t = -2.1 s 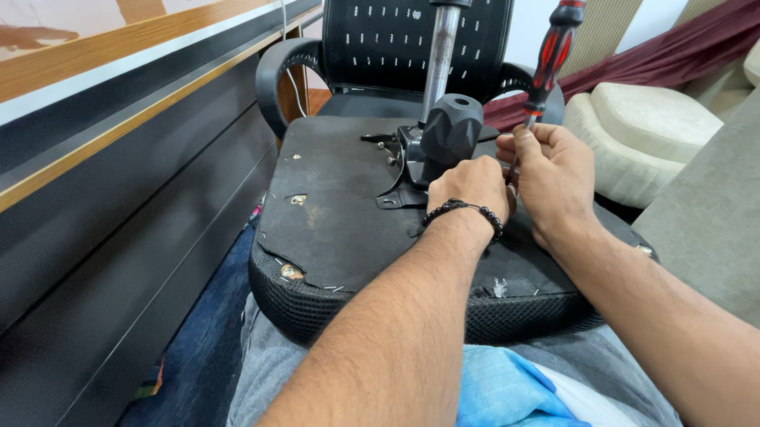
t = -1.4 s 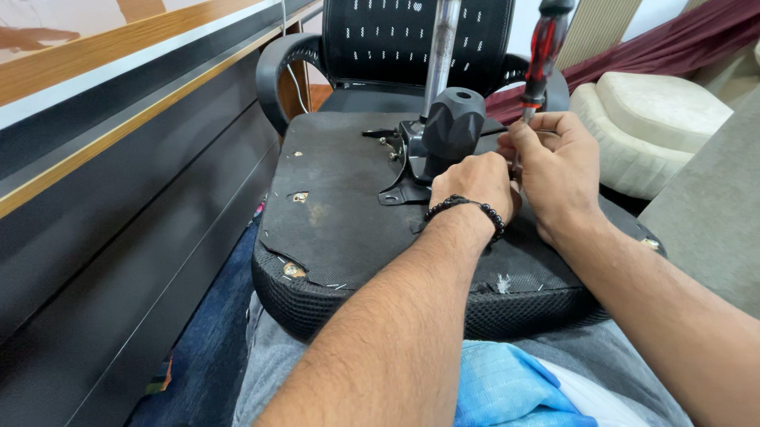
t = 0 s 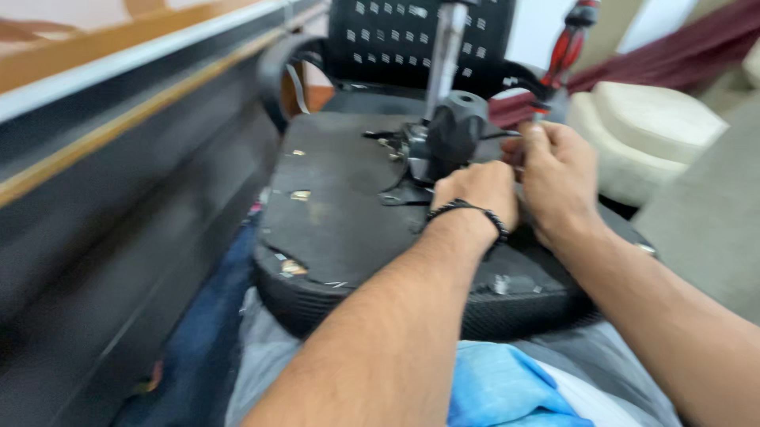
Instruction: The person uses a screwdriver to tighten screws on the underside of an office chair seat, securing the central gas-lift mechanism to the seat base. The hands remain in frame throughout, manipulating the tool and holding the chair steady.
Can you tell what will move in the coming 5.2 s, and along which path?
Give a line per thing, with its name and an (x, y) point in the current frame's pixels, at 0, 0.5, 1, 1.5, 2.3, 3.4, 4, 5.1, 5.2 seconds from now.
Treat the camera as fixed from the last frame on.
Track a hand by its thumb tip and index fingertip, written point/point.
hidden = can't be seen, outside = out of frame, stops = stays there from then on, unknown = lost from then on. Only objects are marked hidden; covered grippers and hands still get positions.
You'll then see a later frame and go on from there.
red and black screwdriver: (546, 95) (532, 102) (549, 107) (545, 101) (554, 122) (535, 126) (554, 129) (600, 147) (582, 145)
small silver screw: hidden hidden hidden hidden (496, 210) (453, 205) (514, 192) stops
left hand: (501, 193)/(501, 190) (502, 183)/(497, 184) (505, 192)/(500, 188) (501, 203)/(496, 191) (460, 203)/(466, 189) (394, 187)/(391, 181) (397, 191)/(403, 175) (397, 192)/(402, 186) (401, 193)/(403, 185)
right hand: (529, 123)/(514, 132) (516, 130)/(510, 137) (532, 127)/(517, 131) (530, 127)/(517, 127) (532, 107)/(538, 112) (528, 105)/(518, 124) (571, 93)/(551, 109) (602, 129)/(599, 136) (574, 131)/(569, 136)

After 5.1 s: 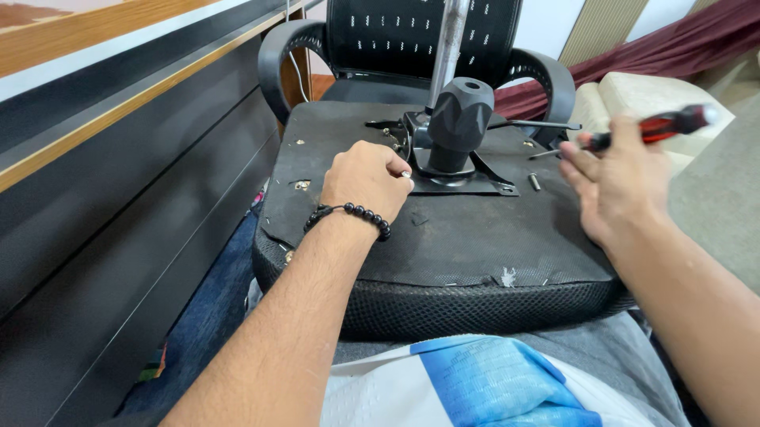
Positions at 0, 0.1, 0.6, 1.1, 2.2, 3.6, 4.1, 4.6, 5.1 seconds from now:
red and black screwdriver: (617, 136) (599, 133) (565, 128) (572, 135) (526, 115) (481, 90) (432, 84) (445, 84) (433, 80)
small silver screw: (534, 181) (534, 181) (517, 181) (505, 183) (494, 182) hidden hidden hidden hidden
left hand: (403, 181)/(409, 175) (408, 182)/(410, 174) (405, 179)/(408, 176) (403, 179)/(406, 176) (390, 176)/(407, 162) (404, 170)/(407, 167) (401, 167)/(399, 163) (403, 166)/(404, 169) (414, 178)/(408, 174)
right hand: (620, 117)/(617, 124) (590, 119)/(585, 124) (566, 108)/(558, 119) (574, 112)/(551, 132) (534, 85)/(505, 106) (454, 82)/(455, 88) (408, 111)/(402, 92) (423, 125)/(404, 127) (416, 131)/(406, 128)

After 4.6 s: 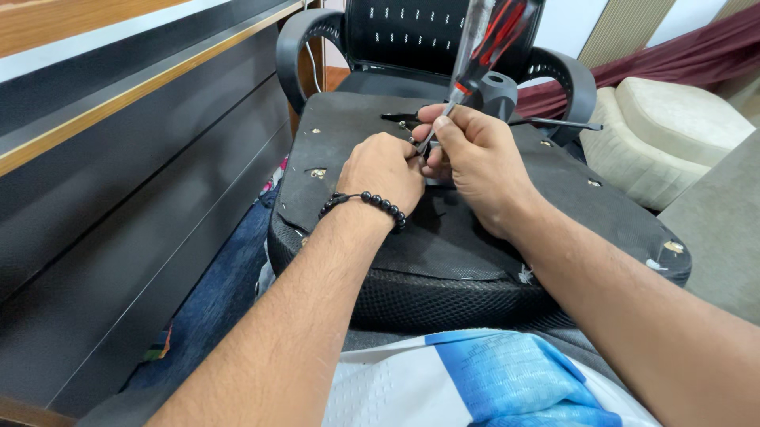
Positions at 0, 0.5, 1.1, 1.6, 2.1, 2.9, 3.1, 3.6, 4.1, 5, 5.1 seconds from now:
red and black screwdriver: (467, 78) (455, 73) (482, 75) (463, 73) (468, 75) (449, 74) (450, 71) (455, 66) (453, 66) (464, 75) (462, 72)
left hand: (419, 159)/(419, 163) (430, 172)/(424, 168) (421, 167)/(414, 161) (422, 165)/(419, 168) (416, 164)/(416, 161) (424, 168)/(406, 158) (425, 171)/(412, 160) (416, 164)/(422, 156) (421, 161)/(420, 157) (415, 161)/(419, 153) (425, 164)/(420, 154)
right hand: (442, 119)/(421, 120) (435, 124)/(424, 121) (443, 123)/(435, 121) (434, 124)/(425, 122) (431, 125)/(423, 121) (421, 127)/(422, 136) (423, 126)/(418, 127) (434, 121)/(420, 122) stops

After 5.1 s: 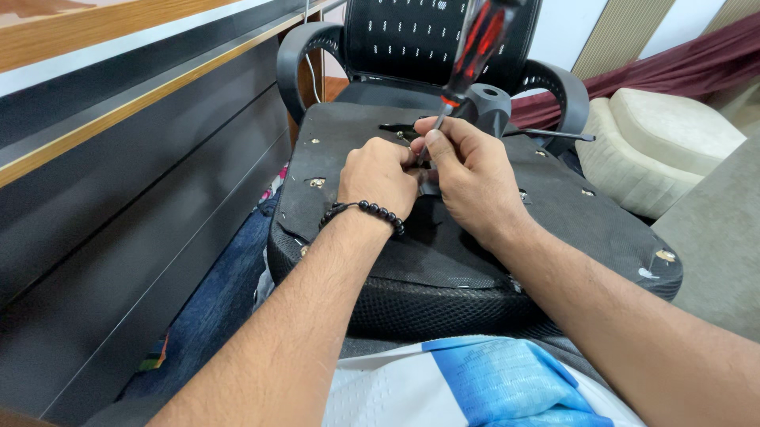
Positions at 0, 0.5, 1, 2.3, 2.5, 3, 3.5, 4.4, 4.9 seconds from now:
red and black screwdriver: (458, 85) (422, 85) (451, 80) (485, 94) (483, 93) (470, 87) (473, 91) (503, 100) (497, 100)
left hand: (423, 173)/(419, 164) (431, 181)/(424, 175) (439, 176)/(420, 179) (403, 183)/(414, 165) (405, 179)/(406, 167) (414, 177)/(411, 162) (414, 179)/(410, 167) (418, 179)/(412, 173) (415, 183)/(418, 173)
right hand: (432, 135)/(415, 132) (423, 143)/(419, 149) (428, 138)/(424, 132) (427, 136)/(432, 144) (427, 135)/(428, 142) (421, 126)/(426, 151) (428, 124)/(435, 150) stops

